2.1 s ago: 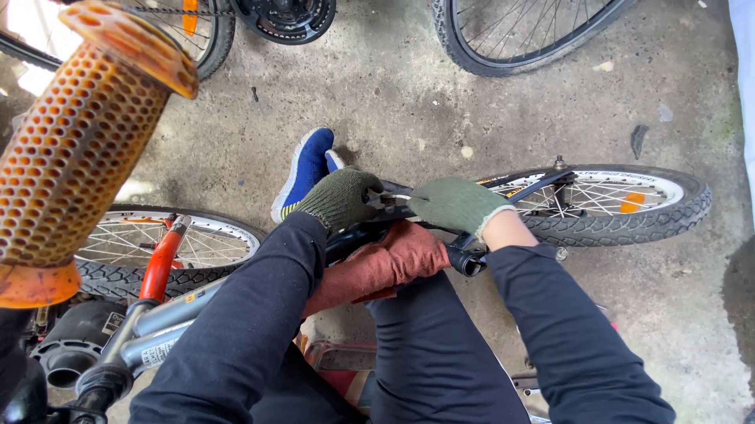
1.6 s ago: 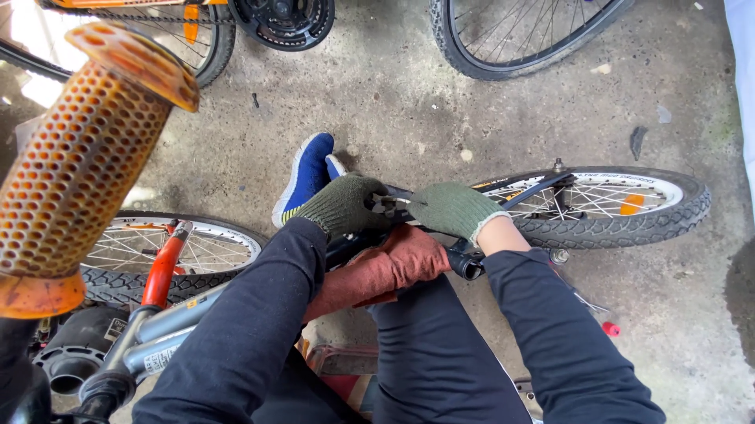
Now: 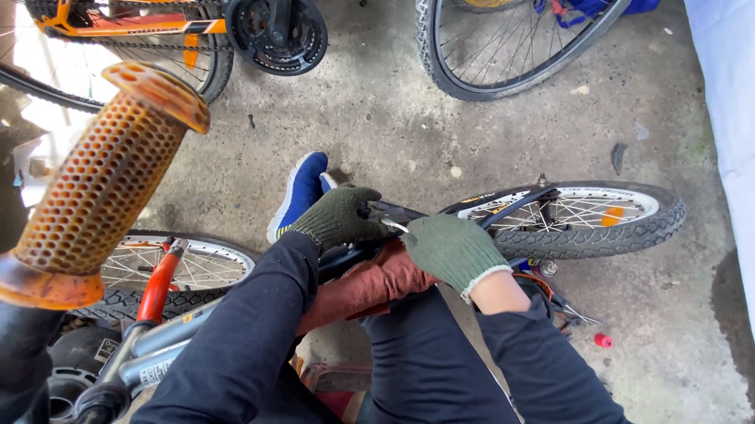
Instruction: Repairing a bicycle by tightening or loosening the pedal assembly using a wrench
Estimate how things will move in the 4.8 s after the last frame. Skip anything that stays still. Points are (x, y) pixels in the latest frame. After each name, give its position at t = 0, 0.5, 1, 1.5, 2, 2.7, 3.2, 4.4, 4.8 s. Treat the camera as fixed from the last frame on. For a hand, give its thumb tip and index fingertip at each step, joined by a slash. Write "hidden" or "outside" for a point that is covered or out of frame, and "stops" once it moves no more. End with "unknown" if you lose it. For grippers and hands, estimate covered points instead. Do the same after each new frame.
right hand: (415, 236)/(427, 241) (406, 236)/(417, 241) (399, 244)/(411, 247) (394, 243)/(406, 245) (393, 246)/(404, 247) (387, 230)/(399, 232) (387, 233)/(398, 233) (385, 234)/(397, 233) (392, 241)/(402, 239)

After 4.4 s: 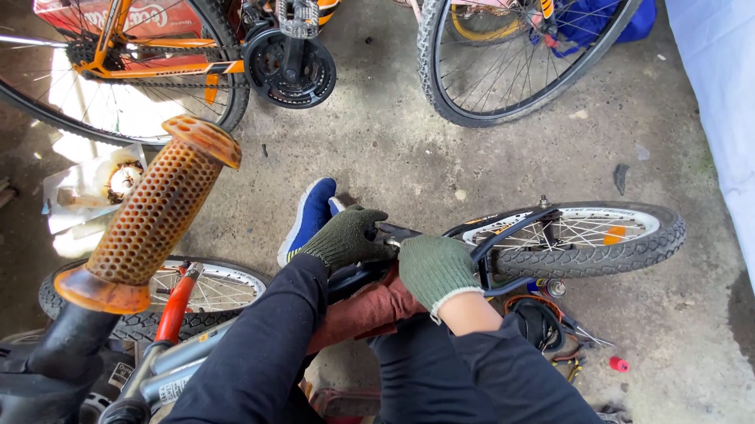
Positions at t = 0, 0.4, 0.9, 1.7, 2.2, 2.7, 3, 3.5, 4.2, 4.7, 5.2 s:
flat silver wrench: (395, 244) (395, 245) (395, 247) (391, 245) (392, 243) (397, 258) (394, 235) (392, 246) (393, 259) (391, 266) (406, 289)
left hand: (391, 253)/(385, 217) (391, 254)/(386, 217) (393, 255)/(386, 217) (388, 254)/(384, 215) (388, 253)/(384, 215) (387, 257)/(380, 215) (384, 255)/(384, 217) (378, 255)/(379, 221) (385, 260)/(380, 222) (384, 256)/(379, 220) (371, 237)/(376, 209)
right hand: (388, 257)/(399, 256) (394, 264)/(404, 262) (396, 267)/(406, 264) (395, 274)/(404, 270) (396, 274)/(405, 272) (409, 280)/(416, 278) (395, 241)/(404, 243) (398, 253)/(406, 251) (402, 258)/(409, 243) (398, 247)/(403, 225) (432, 264)/(438, 239)

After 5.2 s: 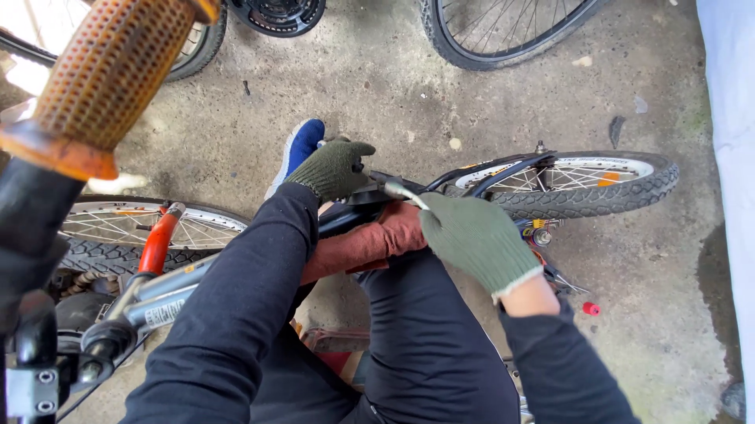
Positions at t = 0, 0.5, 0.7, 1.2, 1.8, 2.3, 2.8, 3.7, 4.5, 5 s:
grey and black bicycle with red cloth on frame: (357, 241) (370, 244) (375, 219) (379, 238) (409, 299) (409, 299) (409, 299) (392, 301) (337, 252) (283, 192)
grey bicycle pedal: (357, 166) (356, 140) (363, 160) (363, 314) (411, 328) (409, 336) (394, 351) (358, 297) (313, 200) (285, 175)
flat silver wrench: (409, 196) (443, 186) (437, 134) (454, 135) (483, 246) (450, 247) stops
left hand: (365, 179)/(372, 151) (362, 149)/(375, 118) (368, 151)/(371, 113) (344, 302)/(331, 258) (397, 301)/(399, 280) (418, 332)/(382, 286) (391, 360)/(357, 306) (357, 298)/(348, 254) (302, 197)/(295, 152) (279, 196)/(268, 142)
right hand: (430, 200)/(438, 175) (443, 213)/(455, 186) (445, 179)/(451, 156) (456, 180)/(468, 160) (482, 273)/(485, 271) (470, 293)/(485, 279) (457, 293)/(463, 276) (537, 273)/(537, 244) (356, 298)/(374, 290) (319, 292)/(328, 284)

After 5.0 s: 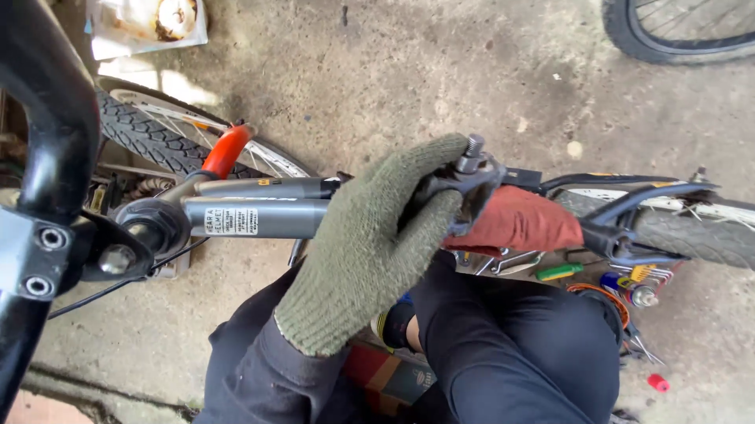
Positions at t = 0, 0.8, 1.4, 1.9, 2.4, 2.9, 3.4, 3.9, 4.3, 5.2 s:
grey and black bicycle with red cloth on frame: (472, 220) (484, 229) (429, 241) (438, 243) (441, 261) (437, 265) (432, 267) (435, 259) stops
grey bicycle pedal: (462, 191) (461, 202) (415, 191) (418, 200) (418, 219) (422, 225) (451, 182) (447, 172) (464, 180) (493, 146)
silver socket wrench: hidden hidden (387, 284) (586, 332) (570, 289) (554, 275) (553, 292) (523, 211) (513, 182) (540, 152)
left hand: (445, 213)/(457, 146) (447, 214)/(450, 155) (403, 175)/(410, 146) (408, 184)/(408, 165) (410, 204)/(406, 187) (415, 214)/(415, 195) (448, 159)/(459, 134) (436, 159)/(435, 152) (447, 150)/(452, 168) (432, 199)/(447, 184)
right hand: (382, 284)/(391, 278) (381, 284)/(380, 272) (410, 289)/(404, 268) (547, 328)/(538, 300) (550, 281)/(561, 275) (540, 277)/(542, 277) (539, 283)/(546, 280) (490, 229)/(504, 189) (465, 204)/(476, 165) (500, 153)/(501, 166)

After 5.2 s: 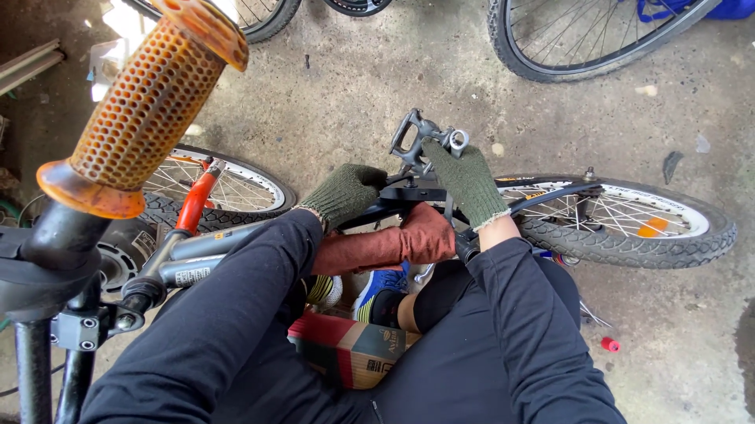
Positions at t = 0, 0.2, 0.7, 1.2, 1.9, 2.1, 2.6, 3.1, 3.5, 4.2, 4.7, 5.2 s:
grey bicycle pedal: (418, 141) (414, 142) (409, 149) (403, 149) (396, 146) stops
silver socket wrench: (457, 143) (452, 144) (446, 143) (435, 138) (420, 130) (421, 136) (421, 139) (417, 142) stops
left hand: (373, 193)/(387, 179) (375, 188)/(384, 180) (393, 183)/(391, 169) (392, 187)/(391, 162) (388, 167)/(385, 153) (387, 167)/(380, 154) (388, 162)/(386, 161) (384, 165)/(385, 167) (379, 162)/(382, 166) (383, 165)/(385, 165) (377, 159)/(377, 166) (379, 158)/(378, 168)
right hand: (423, 146)/(429, 158) (420, 146)/(427, 160) (415, 147)/(422, 162) (406, 146)/(422, 166) (402, 148)/(424, 164) (401, 146)/(421, 165) (403, 146)/(415, 162) (403, 146)/(412, 157) (399, 145)/(405, 150) (402, 150)/(414, 159) stops

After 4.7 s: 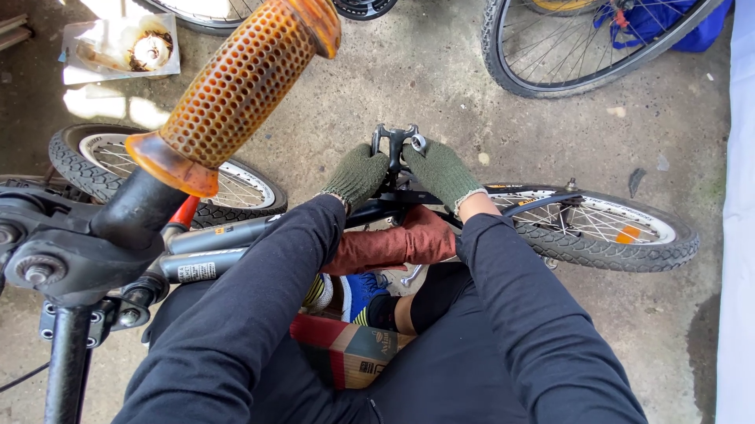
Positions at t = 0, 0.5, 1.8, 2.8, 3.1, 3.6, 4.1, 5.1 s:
grey and black bicycle with red cloth on frame: (385, 245) (385, 245) (385, 245) (385, 245) (389, 241) (386, 238) (392, 227) (403, 228)
grey bicycle pedal: (394, 146) (395, 145) (401, 145) (407, 145) (452, 109) (447, 182) (459, 167) (458, 151)
silver socket wrench: (419, 144) (420, 143) (424, 140) (430, 140) (486, 123) (470, 218) (478, 196) (476, 169)
left hand: (379, 157)/(377, 163) (383, 155)/(379, 166) (402, 171)/(390, 168) (410, 182)/(392, 169) (426, 220)/(405, 210) (420, 277)/(411, 225) (431, 253)/(421, 183) (425, 248)/(433, 187)
right hand: (405, 147)/(412, 160) (405, 145)/(412, 157) (400, 145)/(414, 161) (414, 147)/(422, 157) (457, 118)/(458, 121) (461, 199)/(474, 200) (459, 181)/(479, 200) (459, 166)/(475, 169)

